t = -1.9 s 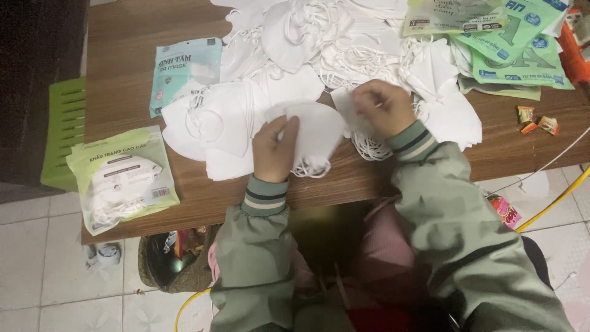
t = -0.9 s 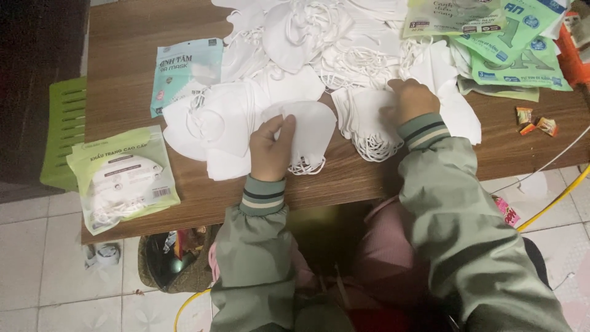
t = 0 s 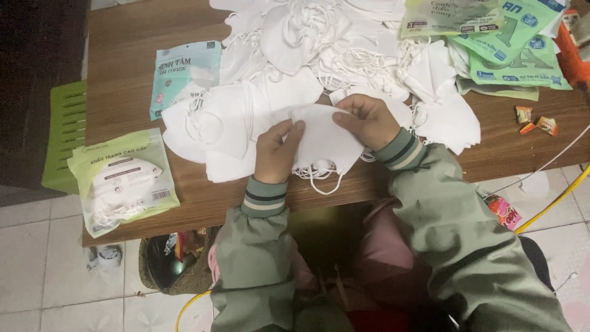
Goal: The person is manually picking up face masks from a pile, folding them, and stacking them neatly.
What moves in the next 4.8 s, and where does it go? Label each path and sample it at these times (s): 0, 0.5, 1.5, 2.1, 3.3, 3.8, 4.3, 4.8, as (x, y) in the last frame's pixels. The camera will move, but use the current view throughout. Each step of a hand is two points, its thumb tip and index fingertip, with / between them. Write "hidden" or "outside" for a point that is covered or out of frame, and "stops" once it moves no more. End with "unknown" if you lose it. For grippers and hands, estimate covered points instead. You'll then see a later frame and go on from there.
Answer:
white folded face mask: (325, 138) (318, 137) (311, 133) (310, 133) hidden hidden hidden hidden
white folded face mask: hidden hidden (371, 113) (372, 113) (329, 138) (324, 140) (336, 143) (328, 148)
left hand: (300, 124)/(304, 124) (298, 124)/(298, 121) (291, 121)/(294, 118) (290, 121)/(293, 117) (293, 123)/(303, 123) (298, 124)/(304, 125) (293, 121)/(297, 122) (310, 130)/(309, 129)
right hand: (338, 116)/(335, 113) (345, 108)/(344, 101) (371, 114)/(385, 90) (384, 98)/(384, 90) (343, 117)/(338, 112) (327, 123)/(326, 108) (344, 120)/(338, 115) (335, 122)/(329, 119)

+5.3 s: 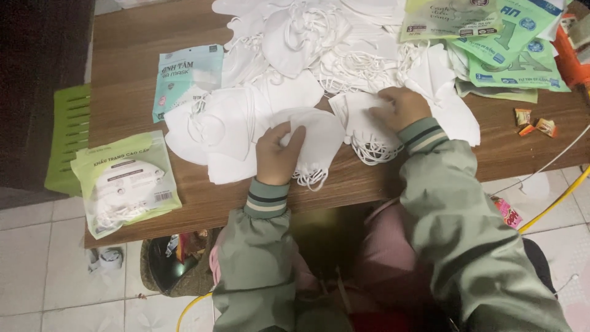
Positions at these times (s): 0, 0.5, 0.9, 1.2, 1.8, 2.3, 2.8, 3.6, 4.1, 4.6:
white folded face mask: (369, 115) (369, 115) (369, 115) (367, 116) (370, 103) (334, 132) (324, 143) (320, 140) (318, 139) hidden
white folded face mask: hidden hidden hidden hidden hidden hidden hidden (375, 115) (378, 111) (341, 129)
right hand: (373, 109)/(380, 94) (365, 122)/(384, 90) (365, 122)/(384, 88) (381, 106)/(383, 95) (392, 82)/(389, 79) (351, 108)/(344, 105) (338, 120)/(331, 119) (364, 120)/(385, 87) (389, 86)/(391, 81) (351, 107)/(350, 102)

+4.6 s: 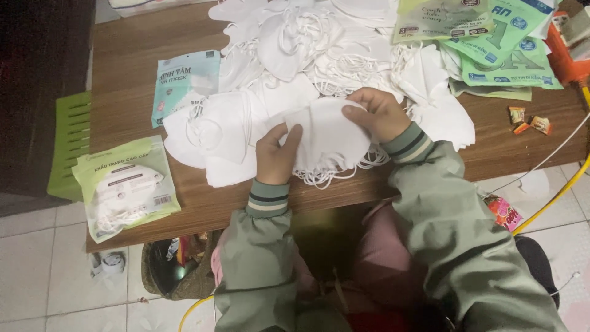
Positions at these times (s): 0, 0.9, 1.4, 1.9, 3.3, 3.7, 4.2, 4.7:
stack of white face masks: (310, 145) (335, 127) (340, 124) (337, 123) (345, 128) (347, 127) (349, 124) (358, 135)
white folded face mask: (337, 133) (341, 123) (344, 121) (341, 120) (348, 124) (349, 123) (350, 120) hidden
white folded face mask: hidden hidden hidden hidden hidden hidden (379, 89) (384, 104)
left hand: (297, 127)/(299, 124) (307, 110)/(306, 107) (310, 105)/(311, 102) (310, 108)/(305, 104) (320, 101)/(319, 108) (317, 105)/(318, 105) (320, 102)/(320, 103) (352, 103)/(353, 100)
right hand: (347, 111)/(346, 106) (367, 95)/(366, 93) (375, 111)/(371, 102) (379, 113)/(374, 109) (372, 119)/(372, 103) (374, 107)/(374, 113) (383, 95)/(387, 83) (390, 100)/(400, 77)

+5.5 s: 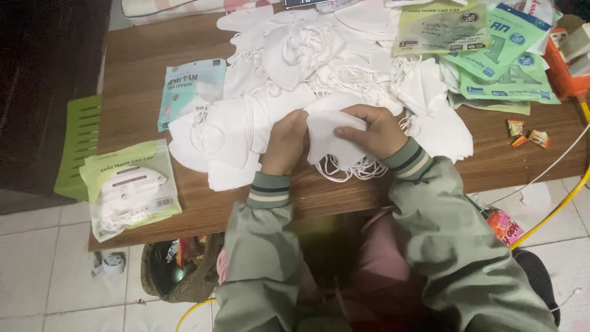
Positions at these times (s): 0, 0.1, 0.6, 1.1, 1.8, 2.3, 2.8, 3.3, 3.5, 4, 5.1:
white folded face mask: (336, 137) (335, 139) (329, 143) (352, 141) (338, 138) (331, 141) (330, 138) (334, 144) (329, 140) (327, 138) (313, 129)
white folded face mask: hidden hidden (307, 118) (301, 125) (300, 133) (301, 128) (303, 123) (304, 118) hidden hidden hidden
left hand: (303, 116)/(311, 112) (302, 118)/(312, 116) (285, 112)/(290, 104) (273, 113)/(277, 107) (289, 115)/(292, 111) (299, 122)/(309, 116) (298, 122)/(305, 116) (286, 116)/(293, 108) (296, 120)/(306, 114) (298, 121)/(307, 113) (286, 119)/(291, 112)
right hand: (337, 134)/(337, 119) (335, 137)/(335, 119) (335, 135)/(332, 122) (352, 132)/(351, 125) (345, 130)/(342, 116) (339, 133)/(336, 119) (339, 127)/(338, 116) (342, 134)/(343, 128) (338, 133)/(336, 129) (331, 131)/(333, 130) (357, 129)/(378, 94)

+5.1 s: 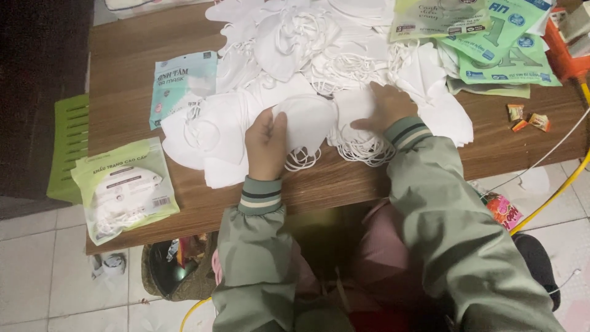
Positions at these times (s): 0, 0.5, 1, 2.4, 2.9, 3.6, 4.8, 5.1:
white folded face mask: (358, 111) (358, 111) (359, 109) (335, 121) (325, 131) (320, 136) (321, 142) (321, 143)
left hand: (279, 114)/(284, 107) (279, 114)/(284, 107) (277, 115)/(282, 107) (292, 120)/(297, 113) (295, 117)/(301, 112) (305, 121)/(303, 106) (303, 123)/(310, 110) (297, 117)/(303, 104)
right hand: (353, 121)/(373, 85) (352, 126)/(375, 78) (374, 89)/(377, 84) (355, 95)/(355, 91) (340, 106)/(339, 103) (324, 114)/(329, 101) (323, 125)/(322, 121) (327, 122)/(327, 119)

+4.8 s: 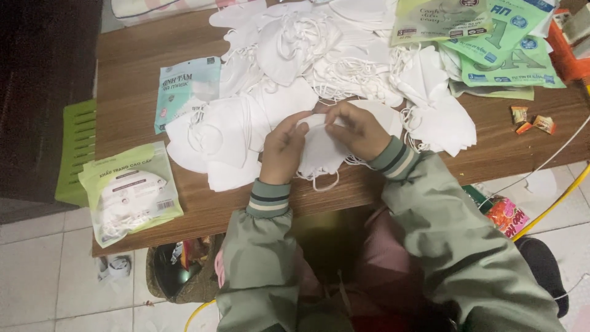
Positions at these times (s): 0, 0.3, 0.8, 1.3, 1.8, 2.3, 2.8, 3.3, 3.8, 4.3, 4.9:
white folded face mask: (322, 144) (321, 145) (324, 144) (298, 127) (300, 129) (300, 129) (299, 129) hidden hidden hidden hidden
white folded face mask: hidden hidden hidden (354, 120) (354, 120) (354, 120) (354, 121) (335, 133) (307, 127) (306, 129) (298, 127)
left hand: (304, 124)/(310, 112) (297, 119)/(304, 106) (313, 138)/(319, 125) (287, 123)/(287, 109) (289, 122)/(291, 111) (289, 121)/(290, 110) (289, 121)/(290, 111) (303, 118)/(296, 114) (285, 119)/(291, 119) stops
right hand: (324, 127)/(322, 123) (328, 124)/(328, 121) (338, 114)/(332, 112) (352, 125)/(372, 90) (366, 114)/(368, 94) (366, 114)/(368, 98) (366, 117)/(367, 108) (344, 120)/(346, 108) (350, 113)/(360, 93) (357, 122)/(366, 91) (360, 98)/(358, 94)

